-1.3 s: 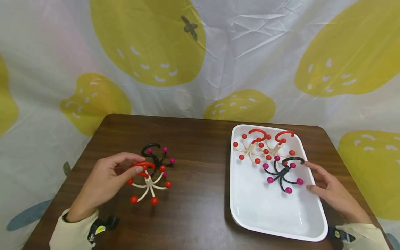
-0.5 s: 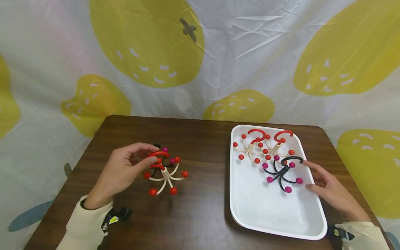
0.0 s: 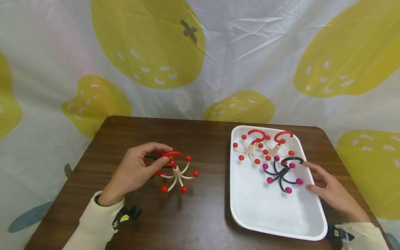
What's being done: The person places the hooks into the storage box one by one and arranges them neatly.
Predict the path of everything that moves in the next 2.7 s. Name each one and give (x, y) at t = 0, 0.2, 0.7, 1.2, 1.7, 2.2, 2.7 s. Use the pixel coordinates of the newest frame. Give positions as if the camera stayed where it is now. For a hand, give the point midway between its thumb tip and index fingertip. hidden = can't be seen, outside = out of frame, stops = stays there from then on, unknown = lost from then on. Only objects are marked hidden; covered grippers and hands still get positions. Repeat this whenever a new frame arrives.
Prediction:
cream multi-prong hook with red handle and red balls: (177, 172) (180, 172) (189, 169) (199, 167) (207, 163) (221, 160) (236, 160)
left hand: (174, 154) (179, 153) (190, 150) (201, 147) (212, 143) (226, 140) (242, 140)

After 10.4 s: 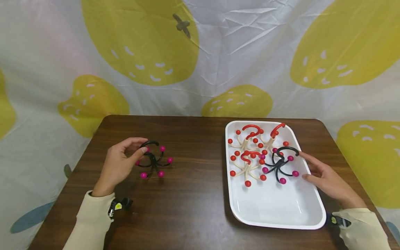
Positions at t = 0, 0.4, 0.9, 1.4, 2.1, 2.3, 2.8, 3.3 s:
black multi-prong hook with magenta balls: (153, 160) (159, 159) (169, 160) (180, 162) (202, 171) (208, 172) (223, 177) (242, 183)
left hand: (153, 144) (159, 142) (168, 143) (181, 144) (206, 152) (212, 154) (228, 158) (247, 163)

